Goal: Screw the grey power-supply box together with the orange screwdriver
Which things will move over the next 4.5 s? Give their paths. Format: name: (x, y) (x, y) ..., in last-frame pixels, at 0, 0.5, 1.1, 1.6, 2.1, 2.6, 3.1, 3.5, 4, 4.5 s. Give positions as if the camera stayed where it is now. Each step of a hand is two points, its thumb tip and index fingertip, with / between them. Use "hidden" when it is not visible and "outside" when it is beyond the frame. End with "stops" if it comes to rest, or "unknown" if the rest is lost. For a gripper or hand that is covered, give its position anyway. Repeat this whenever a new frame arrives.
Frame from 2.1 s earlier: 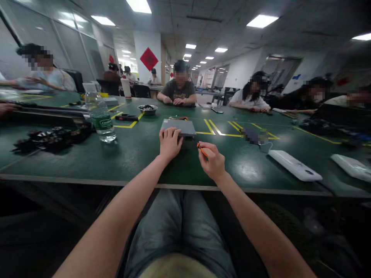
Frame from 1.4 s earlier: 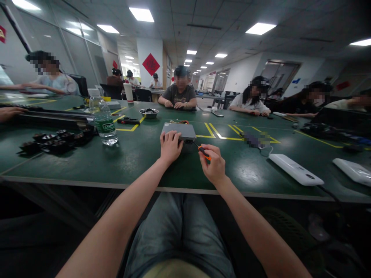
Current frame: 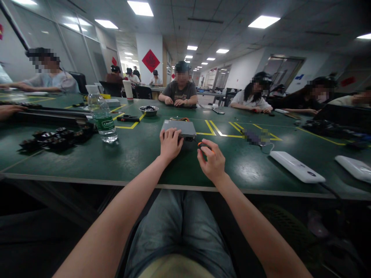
orange and black screwdriver: (201, 146) (202, 149) (202, 149) (201, 151) (200, 150) (200, 150) (197, 153) (191, 154) (196, 146) (188, 149)
right hand: (200, 153)/(199, 149) (199, 153)/(200, 150) (201, 153)/(201, 149) (198, 153)/(199, 150) (198, 153)/(199, 150) (199, 154)/(200, 151) (195, 157)/(195, 158) (191, 157)/(189, 156) (195, 149)/(198, 145) (183, 157)/(182, 155)

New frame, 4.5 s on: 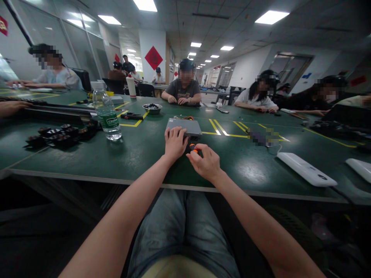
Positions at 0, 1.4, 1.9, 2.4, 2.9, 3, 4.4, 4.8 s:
orange and black screwdriver: (195, 149) (197, 146) (200, 143) (200, 144) (198, 143) (197, 146) (202, 147) (198, 148)
right hand: (189, 157)/(189, 155) (196, 148)/(194, 147) (201, 144)/(200, 143) (202, 146)/(198, 143) (198, 143)/(196, 139) (197, 145)/(192, 141) (201, 145)/(201, 138) (196, 146)/(199, 138)

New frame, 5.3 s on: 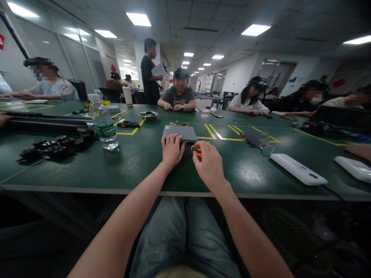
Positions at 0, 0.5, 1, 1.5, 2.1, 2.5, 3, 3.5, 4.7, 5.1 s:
orange and black screwdriver: (196, 151) (192, 154) (207, 161) (206, 160) (205, 155) (204, 152) (203, 158) (202, 157) (207, 155) (209, 151)
right hand: (197, 152)/(194, 148) (194, 159)/(191, 158) (207, 165)/(205, 165) (207, 163)/(205, 161) (206, 157)/(207, 150) (202, 153)/(203, 151) (200, 160)/(203, 157) (200, 160)/(200, 157) (206, 160)/(208, 153) (209, 151)/(211, 147)

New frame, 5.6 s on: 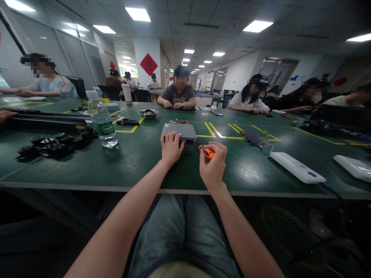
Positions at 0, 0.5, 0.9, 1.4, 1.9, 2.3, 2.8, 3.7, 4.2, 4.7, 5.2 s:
orange and black screwdriver: (205, 151) (201, 152) (205, 152) (202, 154) (201, 156) (199, 152) (196, 159) (194, 159) (190, 156) (193, 155) (193, 152)
right hand: (203, 151)/(205, 147) (200, 153)/(200, 150) (202, 150)/(204, 147) (202, 155)/(200, 155) (195, 160)/(201, 154) (201, 158)/(200, 157) (196, 160)/(197, 162) (193, 160)/(193, 162) (189, 157)/(190, 154) (188, 154)/(192, 153) (193, 155)/(192, 151)

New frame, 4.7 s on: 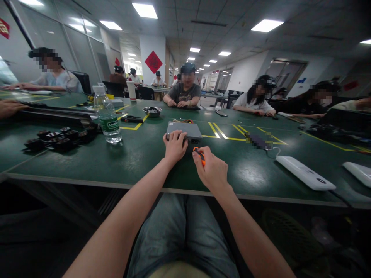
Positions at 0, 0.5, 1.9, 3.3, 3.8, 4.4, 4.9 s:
orange and black screwdriver: (199, 155) (199, 152) (198, 153) (199, 151) (201, 151) (210, 157) (211, 156)
right hand: (194, 154)/(198, 153) (199, 155)/(198, 151) (198, 158)/(197, 149) (195, 153)/(197, 148) (198, 154)/(200, 149) (207, 160)/(208, 158) (209, 159)/(210, 157)

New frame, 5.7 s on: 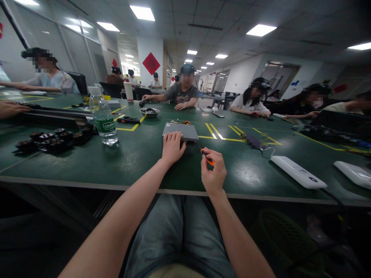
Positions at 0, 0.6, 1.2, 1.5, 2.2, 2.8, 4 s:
right hand: (204, 159)/(204, 157) (204, 159)/(205, 157) (204, 160)/(203, 155) (199, 161)/(200, 161) (205, 156)/(204, 150) (208, 149)/(208, 148) (204, 155)/(203, 150)

